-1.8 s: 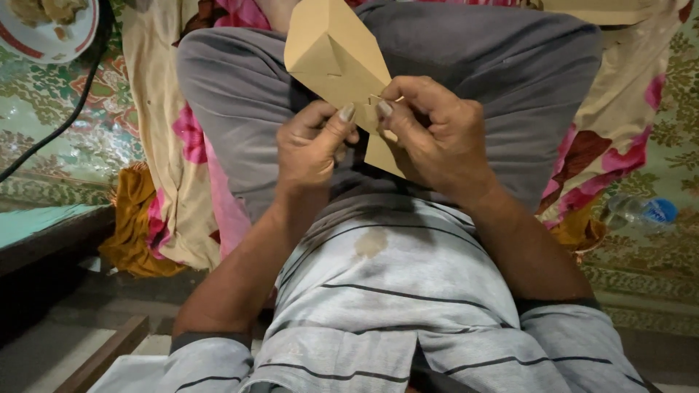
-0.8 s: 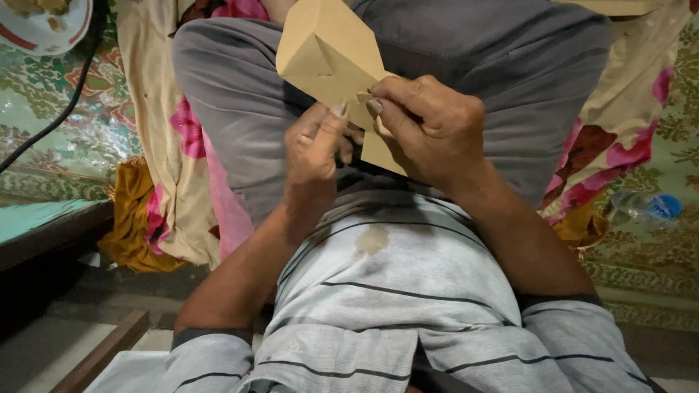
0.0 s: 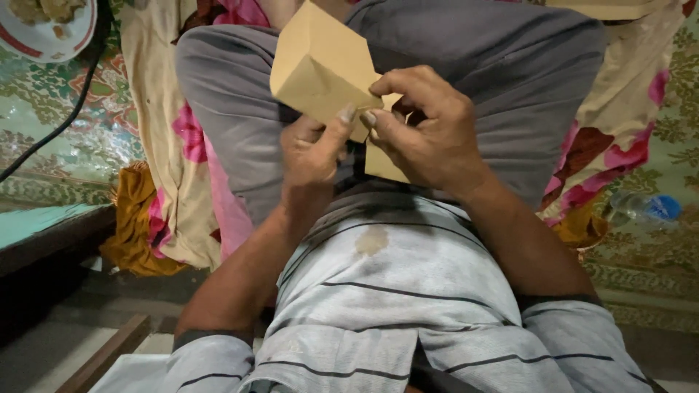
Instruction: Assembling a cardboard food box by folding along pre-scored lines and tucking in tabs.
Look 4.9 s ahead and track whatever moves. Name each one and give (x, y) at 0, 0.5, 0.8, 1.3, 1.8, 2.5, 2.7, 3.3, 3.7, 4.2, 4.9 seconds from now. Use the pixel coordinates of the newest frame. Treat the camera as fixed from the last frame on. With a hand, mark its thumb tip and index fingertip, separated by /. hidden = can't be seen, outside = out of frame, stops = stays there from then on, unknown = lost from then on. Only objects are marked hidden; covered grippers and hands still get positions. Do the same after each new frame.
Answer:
brown cardboard food box: (336, 83) (348, 97) (348, 104) (350, 106) (348, 102) (362, 112) (377, 117) (437, 129) (429, 122) (437, 59) (437, 59)
left hand: (345, 117)/(354, 124) (330, 107)/(333, 111) (320, 138)/(314, 111) (330, 132)/(320, 112) (336, 133)/(327, 117) (350, 161)/(340, 136) (362, 212)/(377, 201) (388, 226)/(383, 195) (356, 177)/(350, 156) (326, 134)/(319, 108) (353, 133)/(331, 108)
right hand: (374, 117)/(376, 95) (446, 83)/(440, 72) (449, 80)/(442, 74) (434, 90)/(428, 84) (429, 96)/(424, 88) (441, 77)/(428, 78) (458, 54)/(422, 62) (480, 79)/(450, 69) (522, 116)/(493, 32) (458, 191)/(471, 178) (420, 121)/(430, 108)

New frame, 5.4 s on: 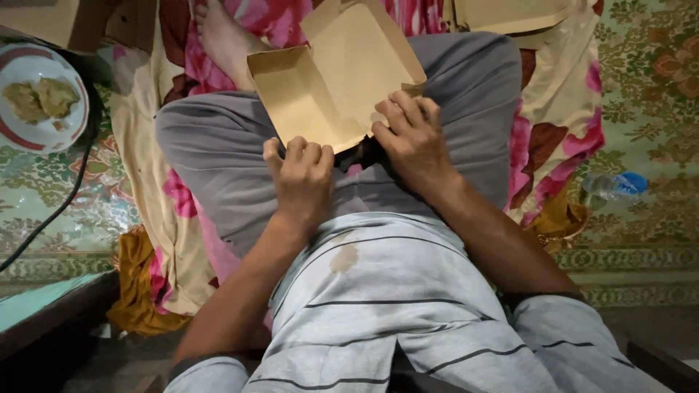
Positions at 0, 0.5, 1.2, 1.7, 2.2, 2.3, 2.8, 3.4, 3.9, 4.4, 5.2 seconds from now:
brown cardboard food box: (334, 81) (380, 84) (363, 101) (334, 107) (325, 110) (322, 109) (322, 108) (322, 107) (321, 109) (326, 116) (316, 127)
left hand: (320, 147)/(326, 156) (337, 150)/(336, 146) (343, 154)/(347, 153) (341, 147)/(346, 148) (340, 143)/(345, 146) (337, 142)/(343, 147) (338, 139)/(341, 141) (339, 142)/(343, 142) (340, 141)/(346, 146) (353, 151)/(355, 145) (363, 163)/(356, 174)
right hand: (370, 118)/(377, 131) (400, 130)/(417, 105) (363, 128)/(371, 110) (368, 128)/(369, 119) (369, 125)/(364, 115) (372, 122)/(365, 115) (372, 124)/(364, 120) (363, 134)/(359, 127) (372, 141)/(367, 127) (368, 135)/(371, 124) (364, 152)/(366, 140)

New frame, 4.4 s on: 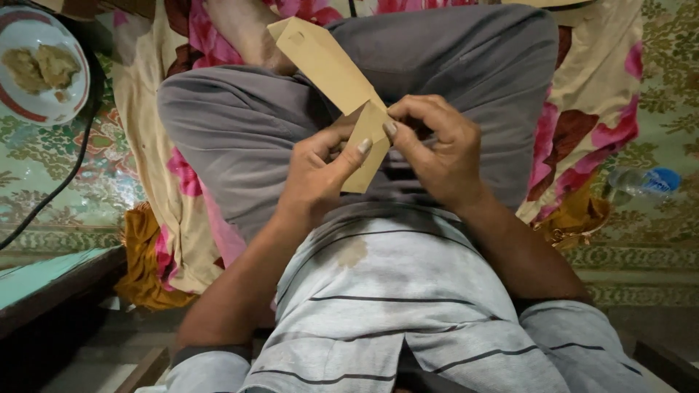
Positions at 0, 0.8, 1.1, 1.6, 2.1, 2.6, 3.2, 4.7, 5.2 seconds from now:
brown cardboard food box: (347, 104) (333, 118) (330, 123) (314, 104) (373, 94) (373, 91) (368, 90) (329, 139) (333, 128)
left hand: (370, 141)/(371, 135) (380, 154)/(372, 165) (380, 160)/(367, 148) (347, 144)/(350, 122) (357, 155)/(358, 149) (357, 155)/(359, 147) (366, 154)/(366, 147) (313, 150)/(338, 179) (344, 151)/(367, 183)
right hand: (387, 124)/(391, 112) (381, 142)/(384, 130) (398, 139)/(392, 131) (448, 87)/(438, 81) (448, 84)/(436, 74) (443, 87)/(443, 55) (437, 92)/(432, 70) (411, 161)/(408, 148) (404, 123)/(401, 110)

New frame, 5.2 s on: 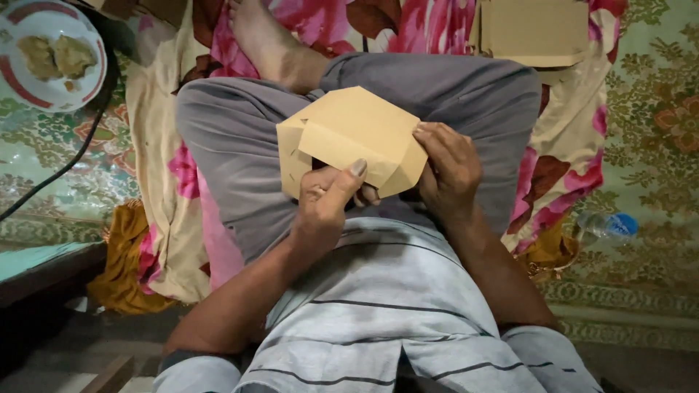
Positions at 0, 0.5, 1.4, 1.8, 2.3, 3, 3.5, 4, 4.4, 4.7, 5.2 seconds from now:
left hand: (360, 161)/(377, 194) (360, 157)/(376, 193) (359, 157)/(374, 189) (356, 156)/(373, 194) (357, 159)/(371, 194) (363, 163)/(374, 193) (364, 162)/(373, 193) (364, 165)/(373, 199) (365, 161)/(365, 185) (353, 165)/(358, 173) (316, 172)/(317, 183)
right hand: (414, 143)/(413, 130) (412, 141)/(409, 127) (398, 174)/(401, 173) (408, 178)/(405, 179) (396, 184)/(398, 182) (390, 179)/(391, 179) (386, 181)/(398, 170) (382, 177)/(399, 158) (396, 182)/(415, 148) (449, 131)/(438, 115) (427, 124)/(414, 119)

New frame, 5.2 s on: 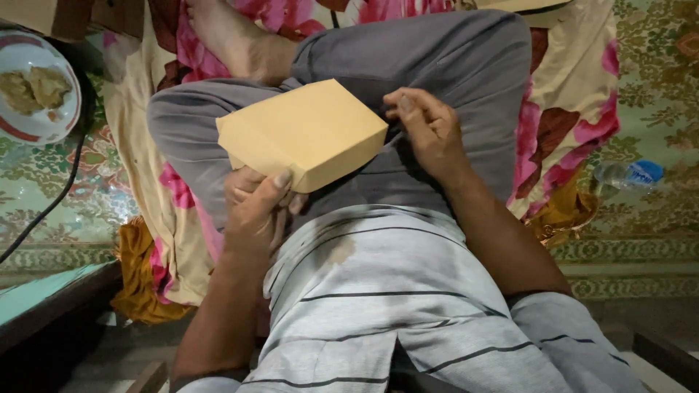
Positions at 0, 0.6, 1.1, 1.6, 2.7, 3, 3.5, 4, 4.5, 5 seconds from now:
brown cardboard food box: (304, 133) (272, 114) (280, 114) (283, 121) (280, 132) (286, 123) (289, 121) (287, 115) stops
left hand: (286, 172)/(291, 182) (227, 144)/(231, 155) (228, 139)/(233, 154) (214, 148)/(220, 151) (354, 170)/(321, 131) (353, 149)/(317, 116) (346, 138)/(315, 117) (330, 136)/(326, 134) (318, 126)/(324, 131) (300, 122)/(309, 125)
right hand: (401, 101)/(388, 98) (372, 136)/(368, 111) (359, 128)/(370, 79) (354, 112)/(348, 78) (361, 125)/(362, 117) (360, 126)/(361, 113) (355, 128)/(355, 115) (347, 135)/(353, 120) (339, 154)/(352, 137) (339, 149)/(352, 135)

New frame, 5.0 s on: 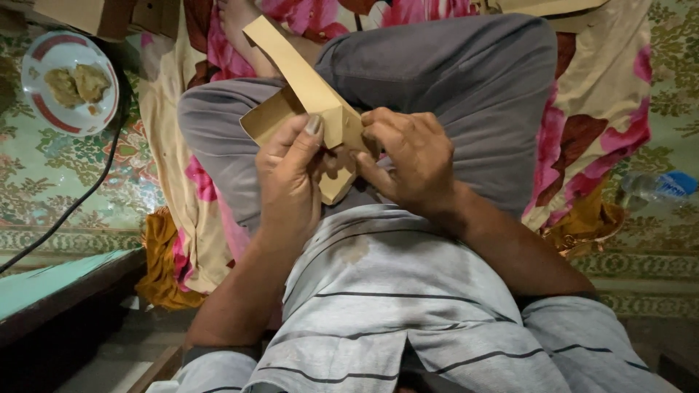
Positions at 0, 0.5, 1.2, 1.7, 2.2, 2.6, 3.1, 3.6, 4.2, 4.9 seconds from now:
brown cardboard food box: (308, 109) (312, 109) (311, 112) (306, 112) (303, 115) (311, 118) (366, 131) (370, 138) (366, 139) (367, 132)
left hand: (317, 119)/(325, 122) (328, 125)/(334, 133) (341, 133)/(345, 139) (340, 147)/(345, 151) (336, 155)/(342, 149) (334, 146)/(341, 146) (363, 143)/(370, 136) (363, 128)/(354, 106) (373, 131)/(376, 124) (381, 141)/(384, 127)
right hand: (353, 146)/(367, 132) (374, 130)/(371, 121) (378, 131)/(371, 132) (379, 133)/(378, 135) (376, 137)/(376, 137) (389, 130)/(387, 133) (422, 129)/(417, 133) (410, 132)/(408, 135) (411, 130)/(408, 133) (409, 138)/(407, 144)

